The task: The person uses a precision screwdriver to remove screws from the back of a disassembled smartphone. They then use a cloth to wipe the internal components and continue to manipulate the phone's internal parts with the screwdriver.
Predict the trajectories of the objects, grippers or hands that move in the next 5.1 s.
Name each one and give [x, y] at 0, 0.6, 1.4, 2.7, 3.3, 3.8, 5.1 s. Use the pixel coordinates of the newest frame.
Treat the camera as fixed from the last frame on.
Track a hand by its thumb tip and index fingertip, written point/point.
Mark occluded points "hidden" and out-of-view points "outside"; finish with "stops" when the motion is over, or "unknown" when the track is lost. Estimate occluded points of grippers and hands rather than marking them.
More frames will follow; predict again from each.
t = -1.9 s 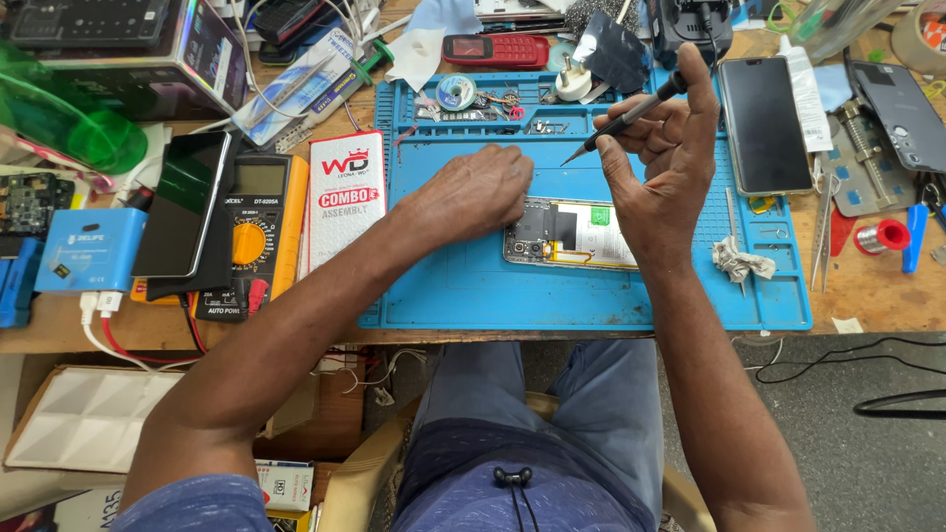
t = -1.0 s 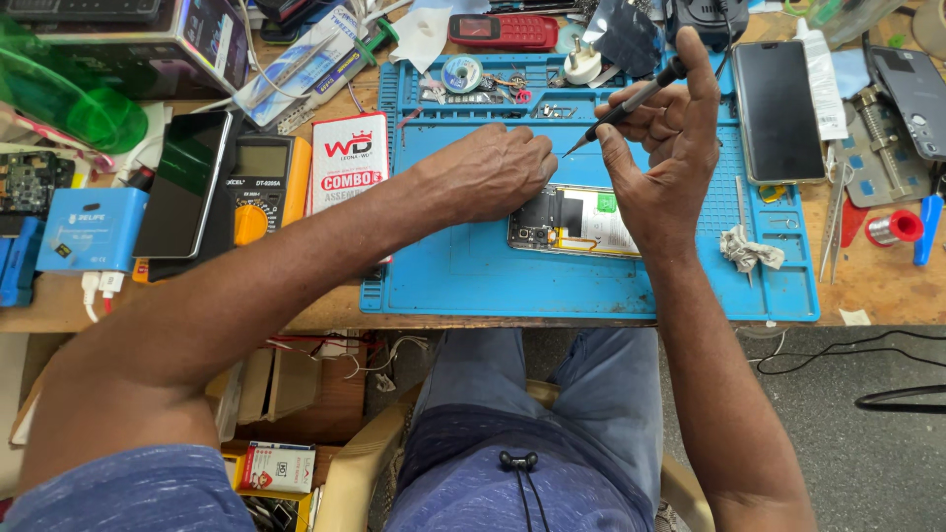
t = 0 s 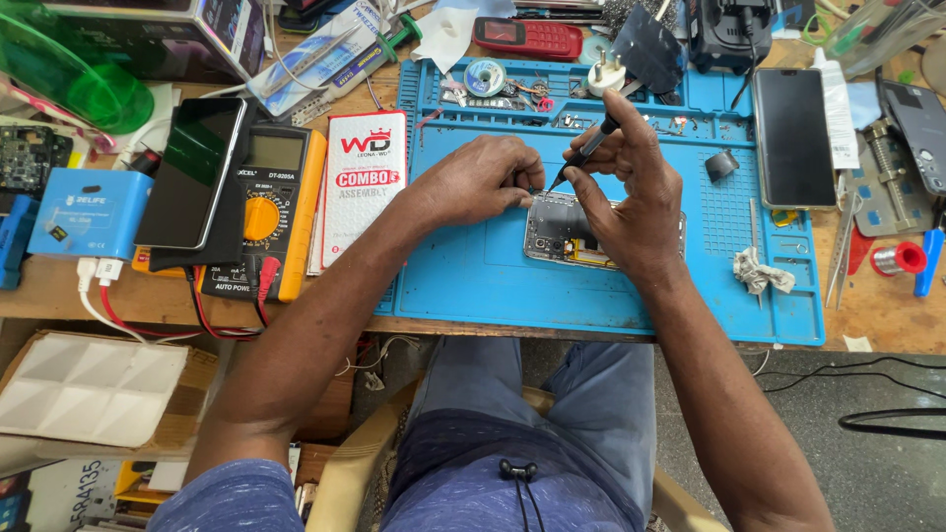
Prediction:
black precision screwdriver: [587, 149] [572, 139] [605, 133] [559, 156] [547, 152] [556, 146] [569, 149]
left hand: [529, 204]/[532, 187] [569, 183]/[584, 120] [540, 187]/[543, 176] [526, 245]/[529, 191] [532, 216]/[541, 164] [560, 177]/[578, 110] [565, 182]/[569, 138]
right hand: [565, 174]/[607, 94] [551, 157]/[570, 77] [592, 148]/[654, 68] [535, 168]/[566, 106] [542, 164]/[545, 97] [557, 154]/[555, 83] [558, 171]/[570, 88]

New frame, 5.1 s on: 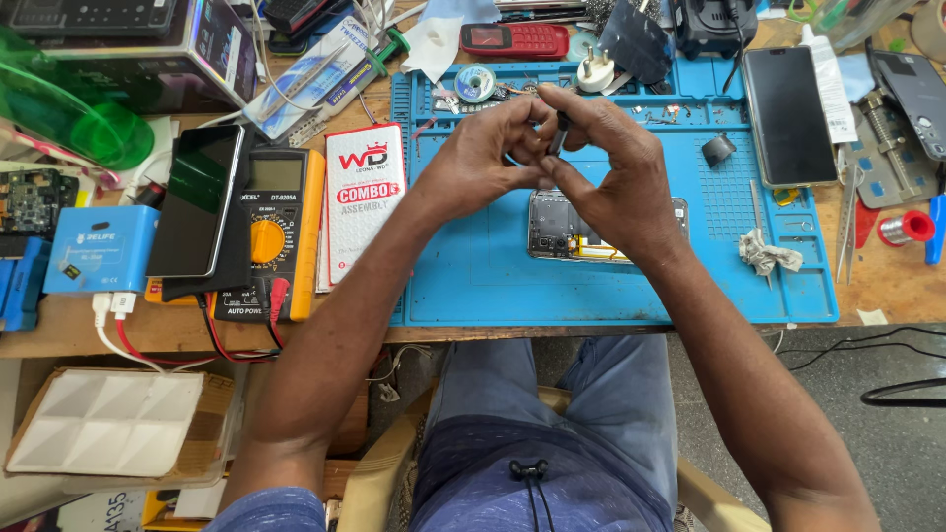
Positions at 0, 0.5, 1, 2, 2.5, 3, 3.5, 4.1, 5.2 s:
black precision screwdriver: [554, 146] [553, 148] [583, 136] [561, 174] [556, 182] [555, 171] [554, 179] [560, 177] [580, 170]
left hand: [554, 179]/[554, 136] [539, 193]/[556, 138] [528, 195]/[524, 182] [524, 204]/[528, 176] [526, 195]/[529, 171] [558, 209]/[565, 132] [555, 199]/[580, 133] [553, 207]/[570, 137] [542, 193]/[554, 164]
right hand: [545, 170]/[549, 87] [547, 169]/[564, 74] [566, 159]/[630, 74] [550, 195]/[577, 114] [539, 195]/[564, 120] [554, 179]/[555, 107] [549, 181]/[552, 125] [547, 190]/[557, 116] [564, 187]/[613, 104]

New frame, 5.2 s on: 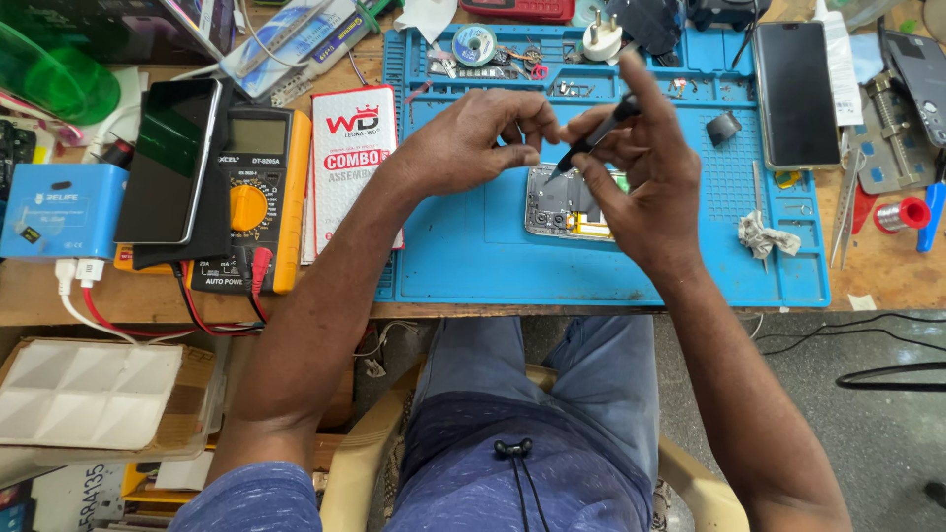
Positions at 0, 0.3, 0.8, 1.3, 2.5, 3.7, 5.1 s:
black precision screwdriver: [588, 142] [607, 146] [602, 154] [590, 158] [593, 158] [622, 154] [612, 175]
left hand: [544, 167]/[559, 137] [546, 204]/[555, 159] [550, 206]/[562, 162] [582, 179]/[612, 101] [587, 194]/[607, 116] [558, 190]/[564, 166] [555, 200]/[557, 164]
right hand: [569, 160]/[629, 69] [594, 156]/[648, 75] [584, 166]/[629, 90] [586, 164]/[604, 101] [584, 159]/[607, 101] [607, 173]/[674, 110] [593, 193]/[645, 130]

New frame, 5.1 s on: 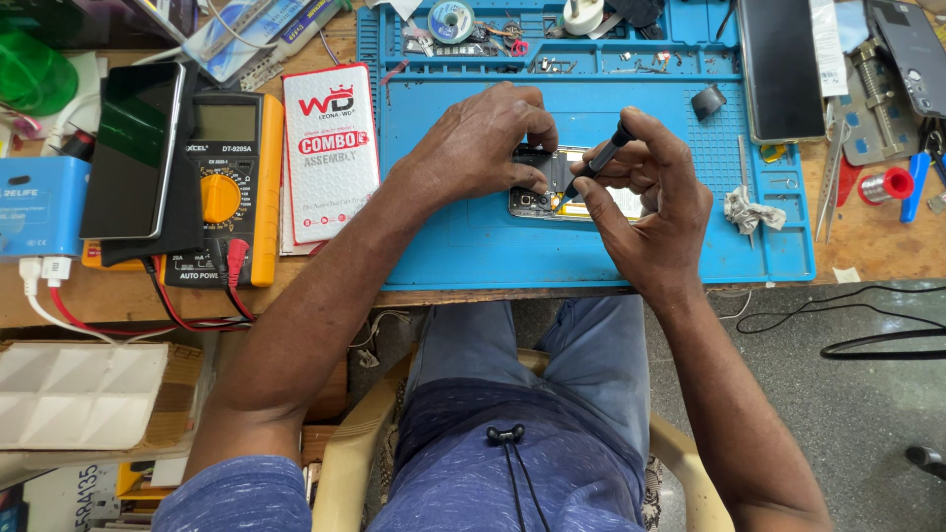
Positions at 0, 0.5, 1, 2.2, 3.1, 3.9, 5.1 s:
black precision screwdriver: [597, 163] [571, 171] [574, 164] [575, 166] [591, 157] [565, 177] [543, 166]
left hand: [542, 190]/[543, 153] [549, 177]/[590, 107] [579, 187]/[592, 133] [571, 206]/[578, 132] [532, 172]/[535, 161] [506, 225]/[520, 140] [548, 201]/[566, 122]
right hand: [579, 182]/[628, 115] [567, 194]/[592, 138] [568, 165]/[579, 107] [564, 175]/[581, 102] [575, 173]/[619, 93] [551, 183]/[578, 116] [537, 175]/[540, 117]

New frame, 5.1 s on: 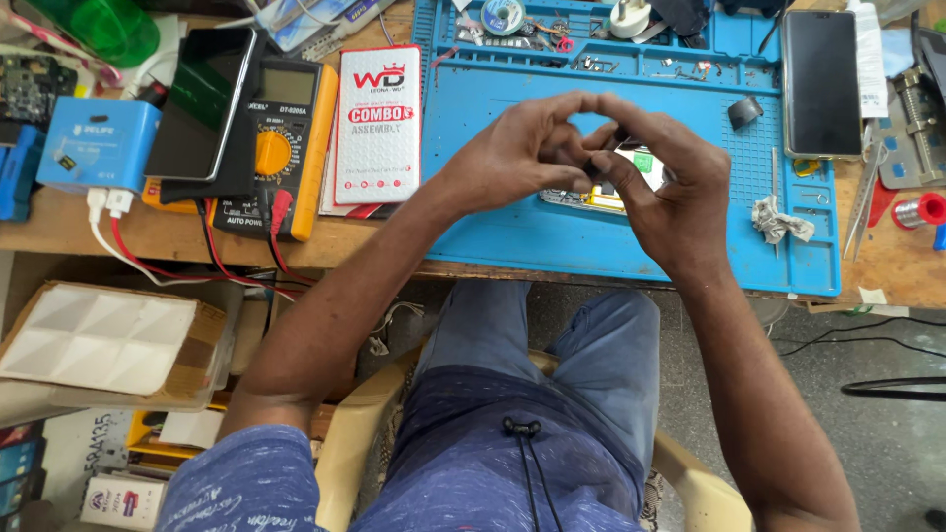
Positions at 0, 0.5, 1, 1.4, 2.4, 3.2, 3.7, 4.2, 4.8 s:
black precision screwdriver: [591, 152] [593, 152] [609, 154] [629, 145] [560, 147] [572, 140] [569, 142] [577, 142] [603, 129]
left hand: [590, 189]/[617, 113] [591, 192]/[620, 122] [585, 182]/[604, 123] [549, 185]/[556, 152] [549, 177]/[579, 93] [573, 179]/[580, 92] [566, 185]/[584, 109] [568, 183]/[567, 115] [535, 154]/[545, 131]
right hand: [585, 159]/[599, 99] [582, 164]/[599, 98] [581, 169]/[639, 78] [602, 156]/[689, 69] [548, 169]/[558, 95] [561, 156]/[568, 81] [565, 150]/[568, 84] [562, 157]/[581, 82] [580, 149]/[657, 55]

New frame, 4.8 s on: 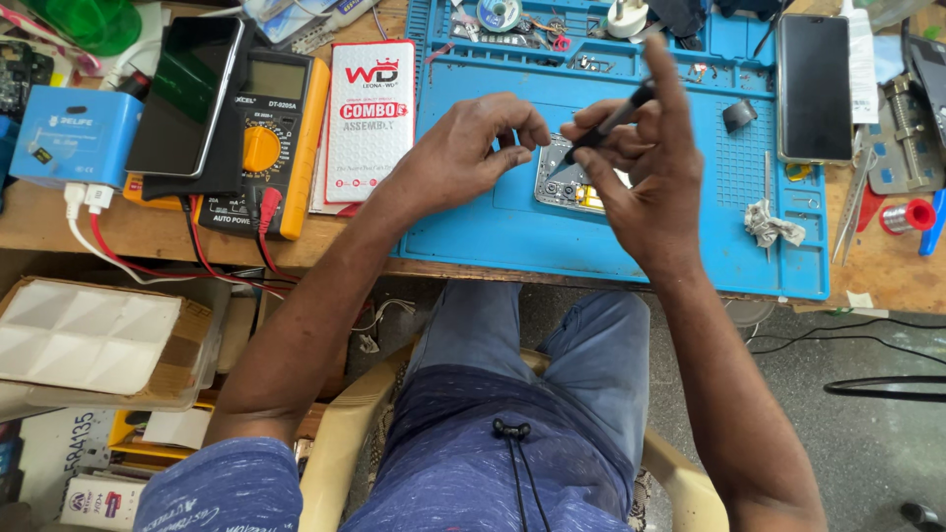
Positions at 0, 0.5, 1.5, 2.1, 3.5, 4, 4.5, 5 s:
black precision screwdriver: [600, 133] [587, 130] [567, 121] [568, 125] [589, 121] [608, 115] [738, 138] [756, 177]
left hand: [532, 156]/[542, 134] [536, 212]/[549, 120] [563, 156]/[568, 75] [565, 158]/[569, 80] [551, 140]/[571, 99] [537, 155]/[539, 148] [542, 168]/[542, 156] [556, 122]/[542, 120]
right hand: [577, 152]/[655, 60] [567, 148]/[627, 63] [562, 125]/[560, 60] [565, 121]/[558, 53] [566, 140]/[613, 32] [581, 126]/[671, 22] [713, 137]/[877, 78] [738, 175]/[887, 140]

